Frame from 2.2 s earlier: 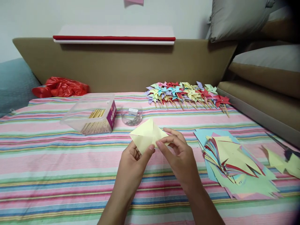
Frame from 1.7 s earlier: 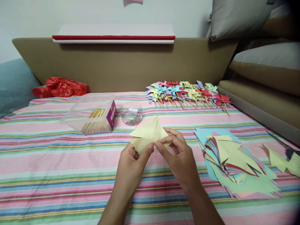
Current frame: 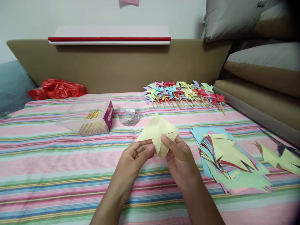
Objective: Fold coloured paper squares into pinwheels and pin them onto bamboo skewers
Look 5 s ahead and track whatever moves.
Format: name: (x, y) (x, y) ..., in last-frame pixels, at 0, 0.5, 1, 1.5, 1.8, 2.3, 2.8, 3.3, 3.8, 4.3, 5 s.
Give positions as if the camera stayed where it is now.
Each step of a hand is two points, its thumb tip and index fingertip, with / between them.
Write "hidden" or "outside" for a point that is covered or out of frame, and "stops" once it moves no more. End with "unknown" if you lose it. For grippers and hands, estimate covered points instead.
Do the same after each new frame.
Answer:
pale yellow paper pinwheel: (158, 134) (157, 134) (149, 137) (144, 136) (138, 135) (137, 136) (143, 137) (147, 137) (148, 138) (146, 138) (142, 138)
left hand: (155, 145)/(156, 141) (157, 145)/(154, 139) (148, 141)/(148, 142) (142, 138)/(144, 141) (134, 136)/(137, 140) (134, 136)/(136, 142) (142, 139)/(142, 144) (147, 141)/(146, 146) (148, 142)/(147, 145) (147, 142)/(146, 143) (140, 137)/(139, 147)
right hand: (163, 134)/(163, 124) (161, 135)/(161, 124) (153, 139)/(155, 129) (158, 135)/(156, 134) (156, 141)/(159, 138) (148, 153)/(143, 150) (149, 145)/(148, 146) (150, 143)/(153, 146) (150, 142)/(153, 145) (150, 143)/(152, 146) (146, 150)/(146, 149)

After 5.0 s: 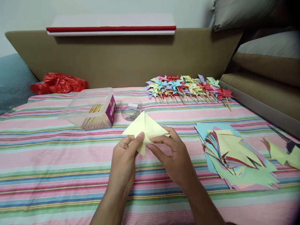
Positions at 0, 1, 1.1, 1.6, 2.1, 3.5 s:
pale yellow paper pinwheel: (145, 132) (157, 145) (161, 138) (156, 132) (141, 131) (151, 133)
left hand: (143, 131)/(142, 141) (155, 143)/(146, 153) (150, 137)/(149, 141) (155, 136)/(155, 137) (139, 130)/(141, 130) (150, 135)/(149, 141)
right hand: (150, 144)/(149, 143) (156, 145)/(153, 139) (160, 139)/(157, 134) (158, 133)/(154, 129) (166, 135)/(173, 124) (155, 138)/(156, 140)

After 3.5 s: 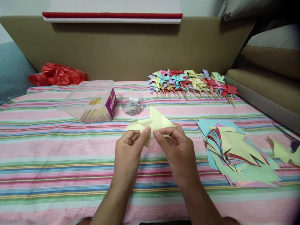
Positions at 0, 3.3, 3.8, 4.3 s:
pale yellow paper pinwheel: (151, 126) (152, 139) (154, 143) (158, 149)
left hand: (151, 129)/(149, 135) (151, 141)/(150, 148) (151, 148)/(145, 160) (157, 149)/(154, 160)

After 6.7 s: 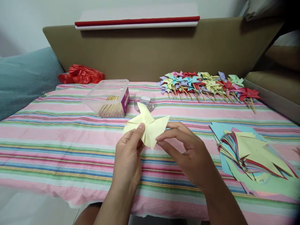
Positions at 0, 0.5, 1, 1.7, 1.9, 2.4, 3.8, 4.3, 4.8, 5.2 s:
pale yellow paper pinwheel: (146, 126) (153, 126) (156, 127) (158, 126) (158, 126) (152, 128) (116, 142) (104, 137) (122, 120) (142, 117)
left hand: (147, 124)/(147, 125) (154, 127)/(154, 129) (158, 129)/(157, 135) (160, 129)/(158, 139) (160, 129)/(157, 138) (155, 129)/(155, 135) (98, 141)/(127, 150) (85, 132)/(116, 146) (118, 120)/(127, 122) (144, 117)/(146, 120)
right hand: (161, 141)/(157, 141) (164, 130)/(163, 131) (163, 128)/(163, 131) (161, 129)/(162, 131) (161, 128)/(161, 131) (156, 138)/(159, 135) (137, 110)/(139, 109) (136, 106)/(139, 105) (189, 134)/(188, 138) (196, 147)/(190, 135)

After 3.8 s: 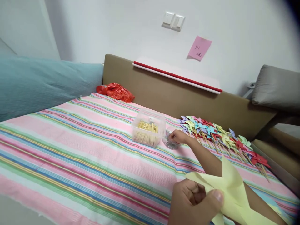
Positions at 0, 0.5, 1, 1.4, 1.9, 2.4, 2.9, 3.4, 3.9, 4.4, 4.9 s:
pale yellow paper pinwheel: (227, 195) (218, 187) (201, 164) (210, 165) (226, 184) (222, 185) (231, 191) (238, 194) (242, 197) (244, 199) (244, 200)
small metal pin: hidden hidden hidden hidden hidden (236, 196) (255, 199) (241, 203) (243, 202) (246, 204) (246, 203)
left hand: (229, 194)/(222, 202) (216, 182)/(213, 194) (205, 167)/(200, 166) (218, 168)/(209, 167) (232, 184)/(223, 187) (226, 186)/(218, 193) (230, 192)/(220, 202) (243, 198)/(230, 206) (246, 201)/(239, 208) (247, 202)/(241, 209) (246, 204)/(241, 202)
right hand: (168, 141)/(169, 140) (168, 137)/(170, 137) (228, 188)/(226, 192) (242, 208)/(229, 190) (230, 210)/(222, 190) (245, 206)/(232, 196) (262, 206)/(257, 203) (248, 208)/(244, 207) (250, 207)/(247, 206) (252, 207)/(250, 207) (252, 207)/(247, 206)

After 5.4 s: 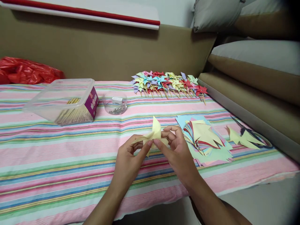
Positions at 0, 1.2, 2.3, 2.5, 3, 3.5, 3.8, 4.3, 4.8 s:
pale yellow paper pinwheel: (153, 137) (154, 142) (149, 141) (135, 135) (102, 143) (140, 104) (152, 106) (140, 104) (135, 105)
left hand: (152, 141)/(151, 141) (150, 145)/(153, 143) (142, 143)/(147, 141) (131, 139)/(133, 142) (96, 153)/(100, 151) (67, 91)/(65, 89) (82, 102)/(79, 100) (74, 83)/(69, 81) (83, 113)/(89, 112)
right hand: (156, 139)/(163, 132) (156, 142)/(155, 142) (150, 141)/(149, 142) (137, 138)/(136, 138) (101, 145)/(104, 145) (139, 106)/(138, 106) (150, 106)/(148, 107) (140, 105)/(137, 105) (134, 105)/(134, 106)

